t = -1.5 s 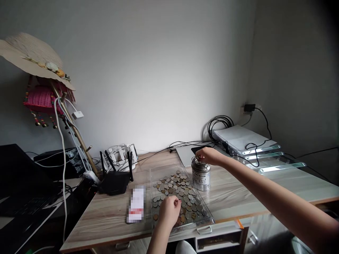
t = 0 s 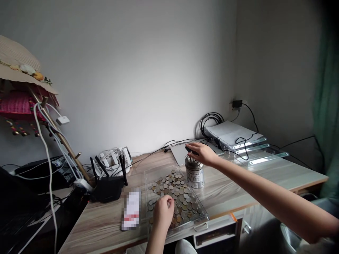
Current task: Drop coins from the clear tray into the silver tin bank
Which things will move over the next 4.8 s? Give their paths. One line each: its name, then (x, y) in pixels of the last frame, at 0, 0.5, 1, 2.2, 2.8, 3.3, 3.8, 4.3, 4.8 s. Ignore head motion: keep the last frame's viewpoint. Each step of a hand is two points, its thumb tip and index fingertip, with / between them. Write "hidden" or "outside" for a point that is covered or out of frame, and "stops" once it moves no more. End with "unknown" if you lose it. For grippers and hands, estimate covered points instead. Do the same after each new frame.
handful of coins: hidden hidden hidden (163, 197) (164, 201) (164, 201) (171, 207) (164, 205) (165, 206)
coin: hidden hidden hidden hidden hidden hidden (171, 191) (193, 159) hidden
left hand: (172, 200)/(174, 203) (172, 204)/(168, 194) (172, 205)/(172, 203) (160, 191)/(163, 190) (162, 197)/(162, 194) (163, 192)/(166, 194) (171, 194)/(176, 201) (165, 199)/(165, 194) (164, 195)/(167, 193)
right hand: (189, 155)/(186, 146) (188, 162)/(187, 159) (163, 195)/(160, 184) (162, 199)/(161, 199) (177, 163)/(175, 163) (192, 159)/(190, 159) (172, 191)/(173, 197) (196, 158)/(194, 160) (173, 200)/(170, 199)

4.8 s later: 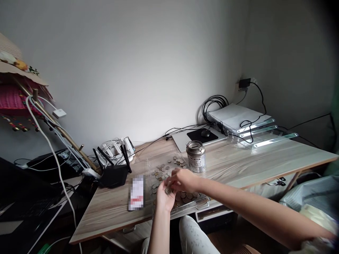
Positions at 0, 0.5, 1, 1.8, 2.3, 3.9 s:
coin: hidden (175, 170) (189, 141) (195, 146) hidden hidden
right hand: (175, 185)/(172, 183) (179, 168)/(176, 170) (191, 146)/(189, 145) (198, 144)/(196, 145) (183, 158)/(181, 158) unknown

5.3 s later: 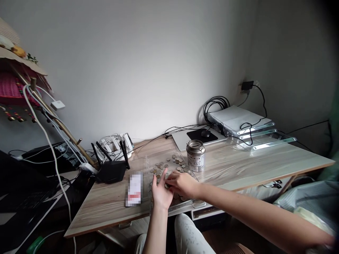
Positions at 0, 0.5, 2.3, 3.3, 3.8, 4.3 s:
handful of coins: hidden hidden hidden (169, 199) (171, 185) (173, 185)
left hand: (159, 176)/(168, 170) (160, 177)/(168, 172) (174, 194)/(172, 182) (172, 200)/(171, 197) (170, 179)/(171, 178) (172, 182)/(173, 178)
right hand: (173, 190)/(169, 188) (195, 141)/(195, 143) unknown

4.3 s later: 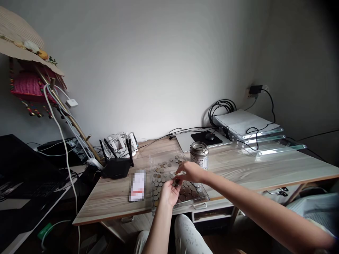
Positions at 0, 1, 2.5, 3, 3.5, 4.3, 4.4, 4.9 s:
coin: hidden hidden (174, 179) (200, 147) hidden hidden hidden hidden
coin: hidden hidden hidden hidden hidden hidden (173, 177) (198, 144)
left hand: (174, 180)/(175, 177) (174, 179)/(174, 177) (174, 179)/(175, 177) (176, 179)/(176, 178) (174, 177)/(176, 176) (164, 175)/(173, 173) (165, 175)/(174, 174) (168, 175)/(178, 173)
right hand: (179, 177)/(177, 175) (177, 190)/(177, 190) (178, 179)/(177, 180) (202, 145)/(200, 145) (179, 172)/(178, 172) (179, 182)/(177, 180) (178, 186)/(177, 186) (200, 144)/(201, 147)

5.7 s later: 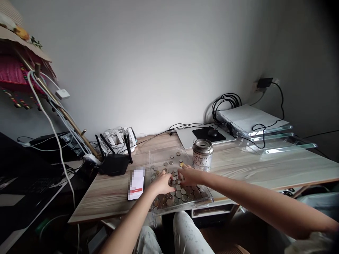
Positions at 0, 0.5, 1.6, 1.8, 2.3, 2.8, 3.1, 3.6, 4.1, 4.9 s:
handful of coins: hidden hidden (172, 193) (163, 182) (161, 183) (171, 184) (176, 184) (177, 183) (177, 185) (178, 185)
coin: hidden hidden hidden hidden hidden (189, 149) (205, 143) hidden hidden hidden
left hand: (175, 190)/(172, 181) (180, 203)/(178, 192) (176, 189)/(175, 187) (164, 178)/(164, 179) (161, 180)/(160, 179) (170, 178)/(173, 175) (176, 180)/(178, 176) (177, 177)/(177, 177) (179, 180)/(181, 177) (180, 180)/(180, 176)
right hand: (182, 185)/(180, 176) (187, 201)/(183, 189) (190, 202)/(187, 201) (179, 206)/(182, 202) (178, 188)/(180, 189) (192, 151)/(191, 152) (208, 142)/(206, 143) (181, 182)/(180, 177) (195, 152)/(193, 152) (185, 170)/(184, 171)

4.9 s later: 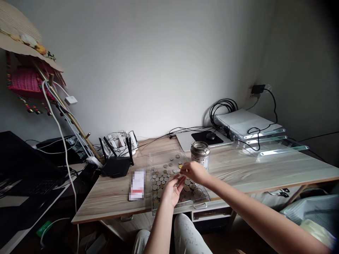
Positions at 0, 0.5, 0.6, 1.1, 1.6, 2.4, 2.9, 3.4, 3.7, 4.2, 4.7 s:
coin: (181, 171) (197, 143) hidden hidden hidden hidden hidden hidden hidden hidden hidden
coin: hidden hidden hidden hidden hidden (182, 158) (200, 145) hidden hidden hidden hidden
coin: hidden hidden hidden hidden hidden hidden hidden hidden (187, 153) (198, 145) hidden
left hand: (178, 179)/(178, 175) (178, 179)/(176, 178) (177, 178)/(176, 177) (177, 178)/(178, 175) (177, 176)/(179, 175) (179, 177)/(182, 174) (178, 178)/(179, 174) (174, 174)/(178, 175) (173, 175)/(179, 175) (171, 175)/(177, 172) (169, 175)/(176, 173)
right hand: (183, 169)/(182, 171) (198, 145)/(196, 145) (192, 153)/(189, 152) (188, 156)/(186, 157) (192, 151)/(190, 151) (187, 158)/(184, 158) (200, 144)/(199, 144) (180, 181)/(178, 179) (189, 155)/(188, 154) (198, 145)/(196, 145) (179, 178)/(178, 180)

